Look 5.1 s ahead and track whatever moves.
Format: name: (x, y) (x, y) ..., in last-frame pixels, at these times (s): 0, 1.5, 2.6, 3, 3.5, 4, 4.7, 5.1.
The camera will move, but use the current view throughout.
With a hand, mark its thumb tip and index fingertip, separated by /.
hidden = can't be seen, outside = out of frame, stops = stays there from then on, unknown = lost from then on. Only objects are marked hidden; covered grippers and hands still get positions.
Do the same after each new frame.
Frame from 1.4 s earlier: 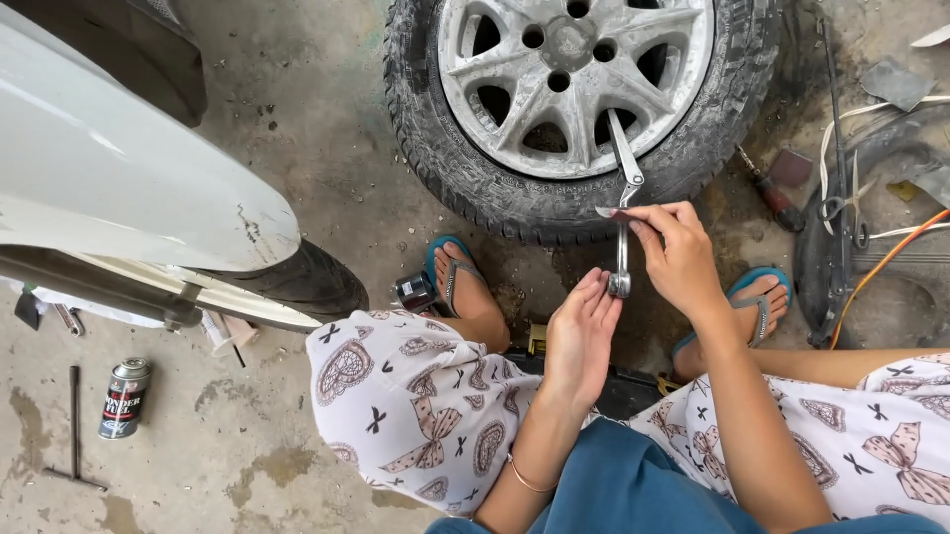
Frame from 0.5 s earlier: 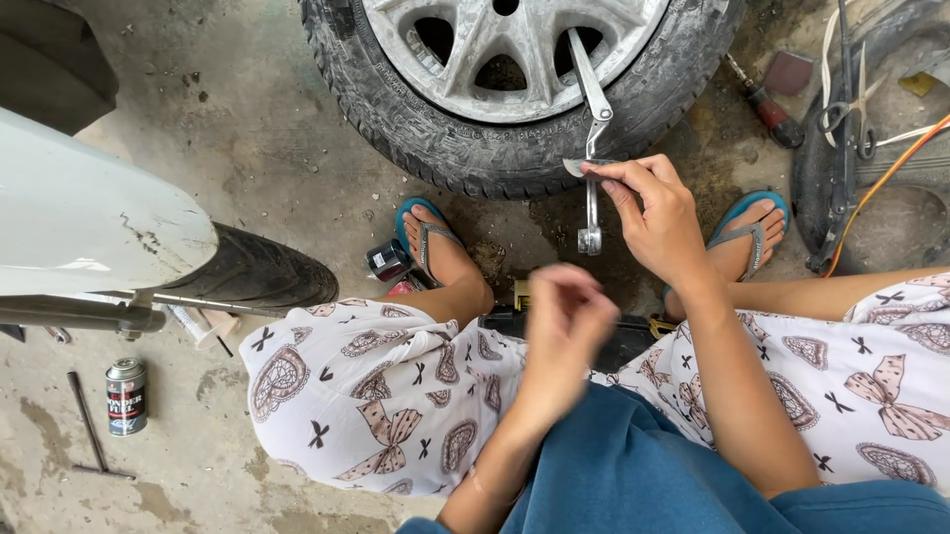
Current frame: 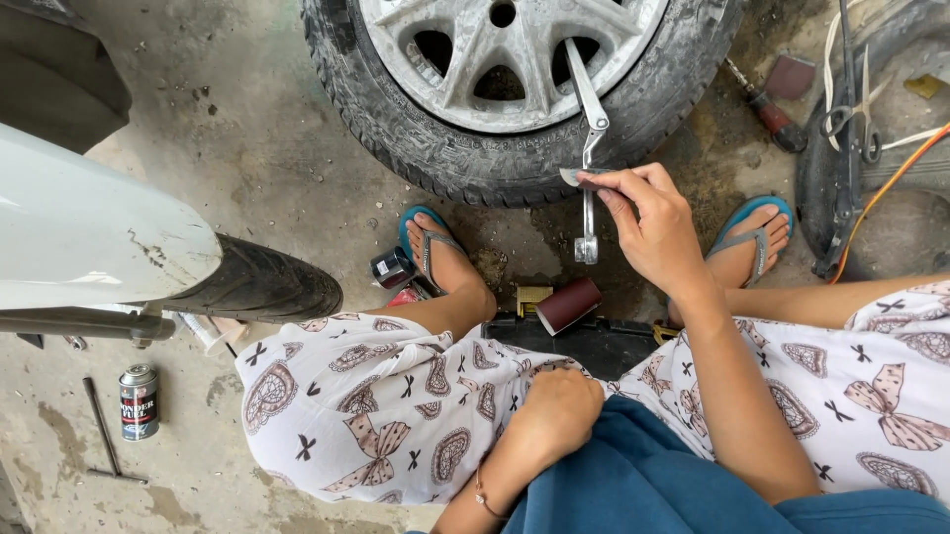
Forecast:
maroon sandpaper piece: (577, 178) (568, 216) (572, 184) (582, 176) (575, 188) (582, 229) (582, 164) (582, 164)
left hand: (575, 407)/(584, 403) (616, 305)/(565, 247) (600, 278)/(557, 236) (600, 278)/(558, 236) (592, 278)/(556, 238) (556, 265)/(561, 240) (548, 267)/(556, 245) (556, 265)/(550, 241)
right hand: (606, 195)/(586, 176) (596, 225)/(580, 213) (600, 198)/(588, 190) (600, 185)/(594, 176) (599, 197)/(592, 186) (603, 231)/(591, 222) (598, 170)/(595, 159) (596, 171)/(598, 156)

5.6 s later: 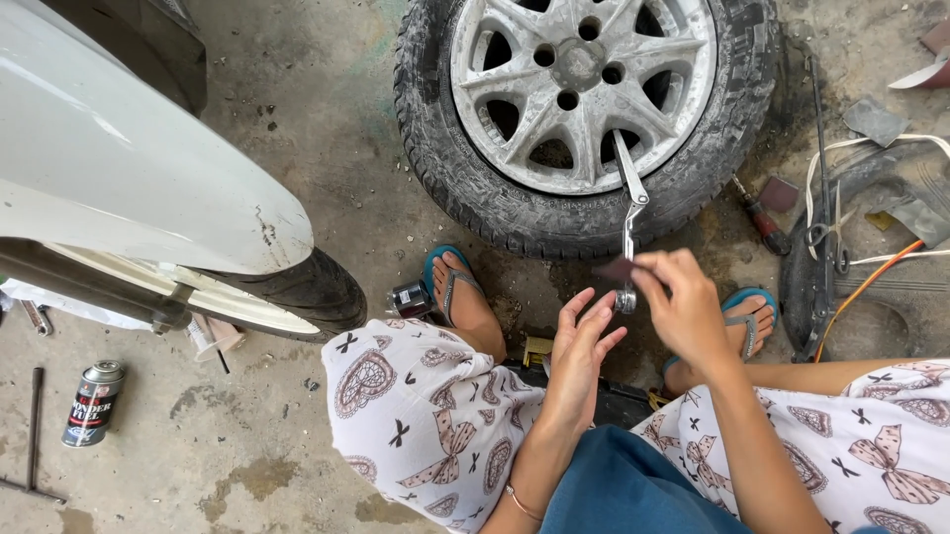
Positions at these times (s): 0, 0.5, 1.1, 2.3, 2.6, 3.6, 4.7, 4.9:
maroon sandpaper piece: (615, 270) (613, 277) (616, 223) (613, 249) (617, 258) (708, 256) (626, 230) (629, 224)
left hand: (606, 309)/(590, 289) (604, 311)/(589, 290) (606, 314)/(593, 291) (607, 314)/(596, 291) (610, 313)/(597, 291) (733, 294)/(728, 299) (626, 242)/(620, 243) (623, 238)/(616, 235)
right hand: (634, 273)/(633, 265) (633, 281)/(628, 274) (630, 228)/(628, 219) (629, 255)/(626, 245) (633, 261)/(632, 251) (725, 276)/(714, 259) (625, 282)/(608, 290) (624, 282)/(609, 289)

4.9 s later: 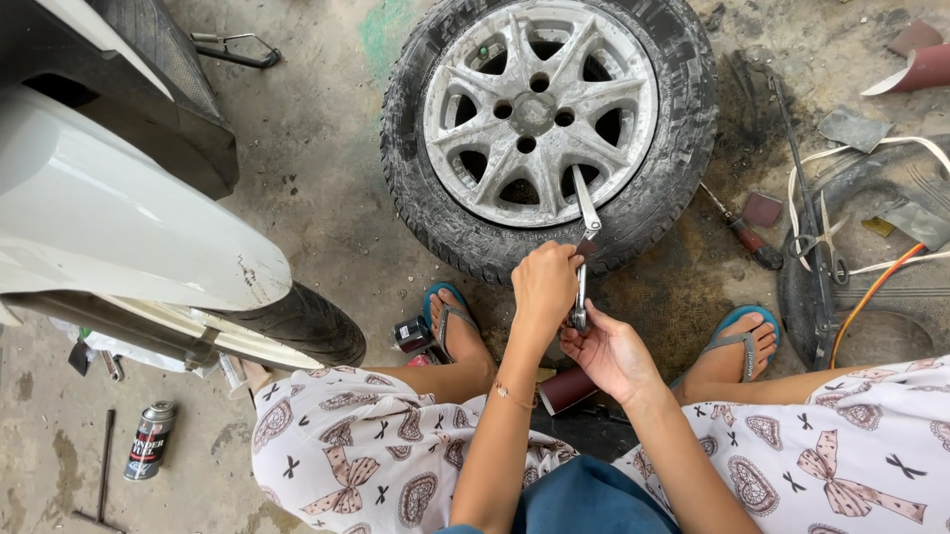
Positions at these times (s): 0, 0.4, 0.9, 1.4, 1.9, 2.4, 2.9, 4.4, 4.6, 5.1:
maroon sandpaper piece: (583, 248) (581, 243) (580, 248) (580, 263) (574, 248) (580, 269) (586, 267) (590, 240) (593, 228) (591, 236)
left hand: (579, 261)/(574, 259) (575, 256)/(571, 252) (577, 258)/(572, 253) (575, 275)/(569, 290) (571, 257)/(565, 252) (574, 278)/(573, 271) (579, 273)/(568, 289) (585, 252)/(583, 246) (588, 238)/(586, 230) (587, 239)/(585, 234)

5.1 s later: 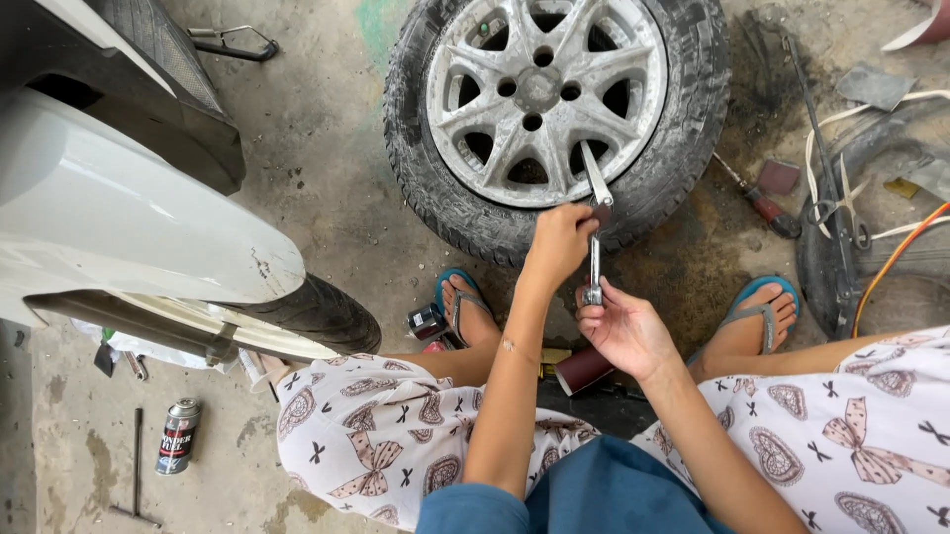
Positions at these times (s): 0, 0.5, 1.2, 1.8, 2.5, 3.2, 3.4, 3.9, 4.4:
maroon sandpaper piece: (600, 215) (595, 206) (593, 214) (593, 214) (592, 212) (591, 219) (593, 217) (595, 205) (559, 280)
left hand: (596, 218)/(593, 213) (591, 212)/(590, 208) (590, 219)/(591, 215) (589, 220)/(592, 216) (587, 222)/(592, 220) (587, 228)/(588, 227) (588, 229)/(588, 229) (588, 214)/(587, 212) (558, 268)/(563, 268)
right hand: (600, 279)/(589, 284) (600, 282)/(587, 287) (598, 282)/(587, 285) (600, 283)/(588, 287) (599, 285)/(592, 289) (597, 285)/(596, 291) (597, 283)/(596, 292) (597, 283)/(596, 290) (639, 265)/(636, 257)

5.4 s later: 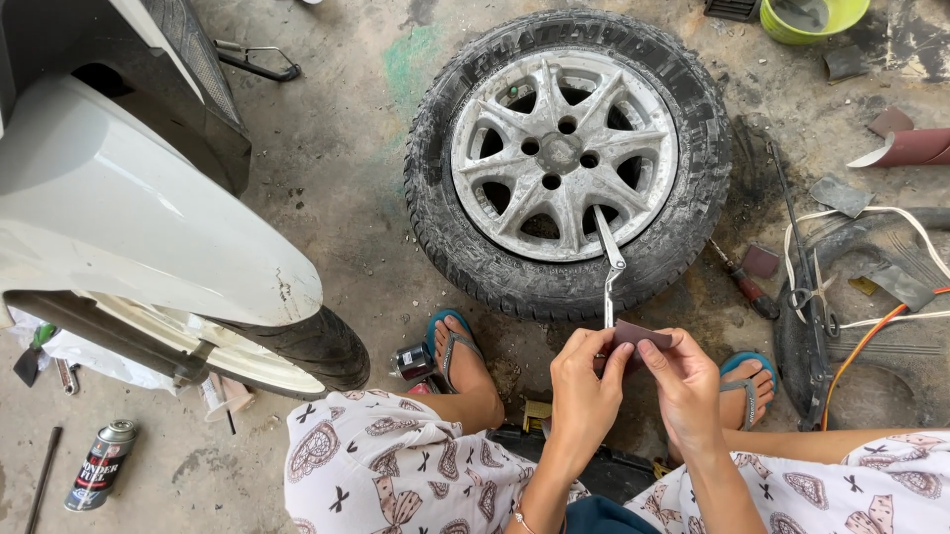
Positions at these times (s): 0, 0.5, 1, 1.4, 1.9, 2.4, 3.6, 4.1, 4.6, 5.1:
maroon sandpaper piece: (638, 340) (641, 348) (647, 351) (643, 343) (648, 383) (637, 350) (658, 315) (666, 345) (666, 351) (663, 352)
left hand: (626, 345)/(626, 334) (631, 345)/(630, 343) (634, 342)/(626, 352) (639, 344)/(622, 341) (631, 357)/(624, 330) (610, 341)/(603, 317) (658, 351)/(640, 310) (657, 364)/(649, 329) (651, 363)/(655, 338) (650, 362)/(655, 347)
right hand: (645, 347)/(646, 344) (651, 346)/(657, 353) (665, 346)/(658, 329) (646, 351)/(645, 340) (645, 387)/(647, 376) (663, 371)/(657, 350) (678, 347)/(692, 330) (670, 362)/(700, 350) (674, 362)/(708, 360) (665, 358)/(694, 317)

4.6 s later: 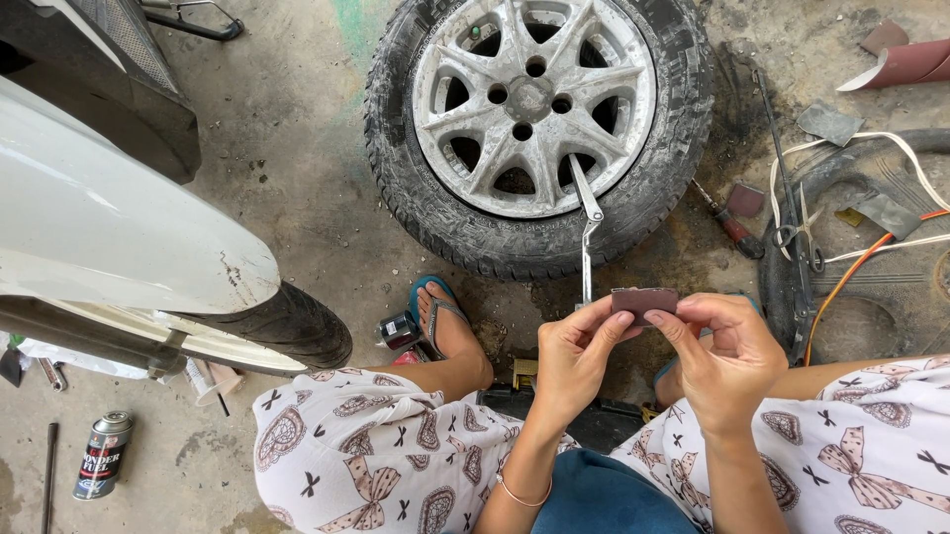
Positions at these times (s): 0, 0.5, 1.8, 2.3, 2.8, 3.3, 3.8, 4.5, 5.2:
maroon sandpaper piece: (644, 304) (642, 306) (631, 301) (626, 298) (616, 319) (657, 246) (607, 231) (605, 243) (598, 252)
left hand: (628, 319)/(633, 291) (628, 318)/(633, 302) (604, 303)/(603, 297) (617, 311)/(617, 303) (612, 328)/(612, 324) (549, 299)/(534, 273) (606, 315)/(576, 286) (610, 314)/(581, 285) (615, 321)/(587, 288)
right hand: (653, 315)/(688, 310) (645, 311)/(674, 266) (625, 308)/(635, 301) (638, 297)/(645, 291) (624, 326)/(627, 318) (663, 251)/(651, 236) (608, 252)/(581, 235) (627, 257)/(575, 256) (617, 257)/(572, 261)

